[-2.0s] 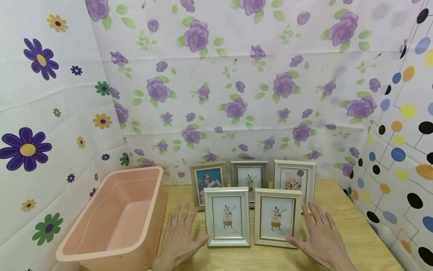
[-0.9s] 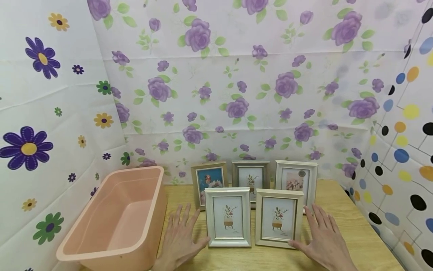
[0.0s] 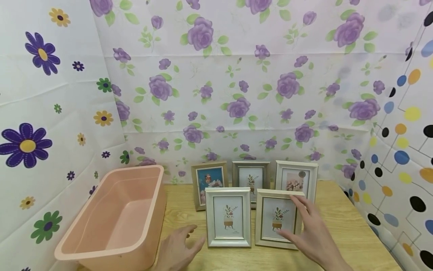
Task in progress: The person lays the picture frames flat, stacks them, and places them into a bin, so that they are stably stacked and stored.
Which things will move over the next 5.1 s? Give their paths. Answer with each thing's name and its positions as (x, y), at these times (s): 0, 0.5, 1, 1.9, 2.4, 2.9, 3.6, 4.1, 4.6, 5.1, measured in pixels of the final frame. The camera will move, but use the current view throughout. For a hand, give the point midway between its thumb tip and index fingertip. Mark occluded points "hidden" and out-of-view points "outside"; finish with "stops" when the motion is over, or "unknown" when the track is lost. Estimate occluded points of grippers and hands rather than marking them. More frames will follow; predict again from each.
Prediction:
white picture frame with plant print: (229, 217) (229, 217) (229, 217) (228, 218) (225, 223) (215, 223) (215, 233) (220, 237) stops
left hand: (201, 229) (197, 239) (191, 246) (187, 247) (185, 247) (176, 235) (186, 226) (180, 230) (188, 246) (191, 245)
right hand: (278, 210) (250, 205) (234, 192) (232, 191) (230, 194) (235, 200) (244, 220) (247, 229) (247, 234) (243, 240)

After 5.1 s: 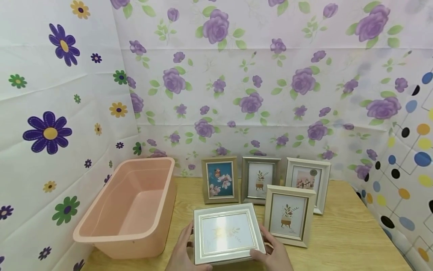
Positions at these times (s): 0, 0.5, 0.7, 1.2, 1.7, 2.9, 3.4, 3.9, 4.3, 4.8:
white picture frame with plant print: (228, 233) (227, 232) (226, 231) (228, 230) (229, 231) (232, 235) (236, 234) (242, 234) stops
left hand: (200, 237) (204, 237) (205, 236) (205, 237) (207, 237) (209, 237) (207, 237) (204, 238) (202, 234) (222, 250)
right hand: (251, 235) (249, 241) (248, 243) (246, 247) (247, 247) (249, 248) (250, 248) (259, 243) (280, 228) (302, 202)

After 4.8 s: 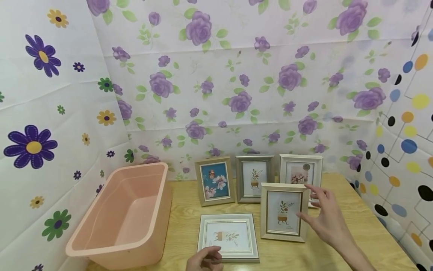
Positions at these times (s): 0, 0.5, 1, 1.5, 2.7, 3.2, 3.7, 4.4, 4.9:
cream picture frame with plant print: (284, 212) (284, 212) (284, 212) (284, 212) (285, 210) (272, 219) (260, 228) (256, 232) (246, 231)
left hand: (220, 251) (234, 265) (237, 269) (240, 270) (236, 254) (230, 233) (228, 225) (220, 234) (214, 242)
right hand: (296, 198) (292, 191) (291, 192) (291, 192) (302, 198) (296, 211) (285, 224) (278, 228) (266, 227)

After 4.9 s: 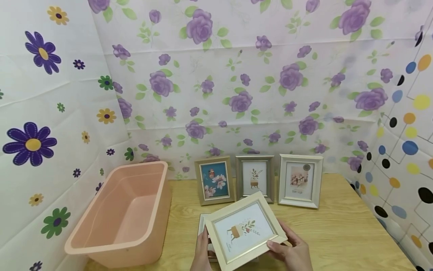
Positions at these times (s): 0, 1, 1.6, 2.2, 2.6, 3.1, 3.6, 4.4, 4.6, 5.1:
cream picture frame with plant print: (245, 231) (229, 228) (225, 231) (223, 231) (223, 231) (223, 232) (222, 232) (210, 237) stops
left hand: (213, 242) (206, 234) (205, 234) (204, 234) (204, 235) (205, 234) (205, 235) (198, 244) (198, 242) (190, 240)
right hand: (265, 227) (251, 235) (245, 240) (244, 239) (244, 239) (244, 240) (246, 236) (222, 186) (217, 175) (214, 164)

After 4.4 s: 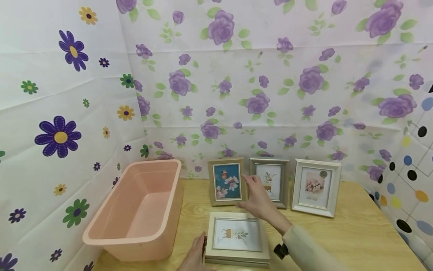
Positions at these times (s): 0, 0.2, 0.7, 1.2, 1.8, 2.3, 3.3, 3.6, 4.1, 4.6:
gold picture frame with blue floral print: (227, 181) (227, 181) (227, 181) (225, 185) (222, 187) (223, 183) (242, 192) (246, 205) (248, 219) (249, 222)
left hand: (209, 244) (208, 243) (201, 240) (201, 239) (202, 237) (202, 235) (204, 218) (208, 210) (212, 211) (210, 214)
right hand: (235, 187) (231, 176) (227, 165) (225, 168) (228, 168) (233, 167) (266, 190) (272, 204) (274, 220) (274, 223)

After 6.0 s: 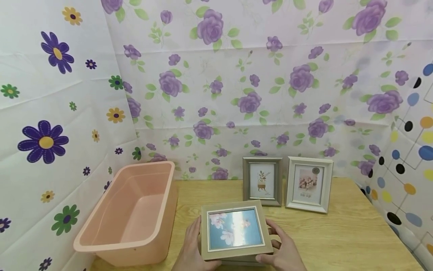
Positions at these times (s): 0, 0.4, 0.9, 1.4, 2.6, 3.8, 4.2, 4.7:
left hand: (209, 235) (208, 235) (207, 237) (209, 236) (207, 237) (207, 238) (203, 237) (200, 235)
right hand: (257, 236) (253, 237) (251, 238) (251, 238) (254, 237) (273, 161) (265, 163) (270, 163)

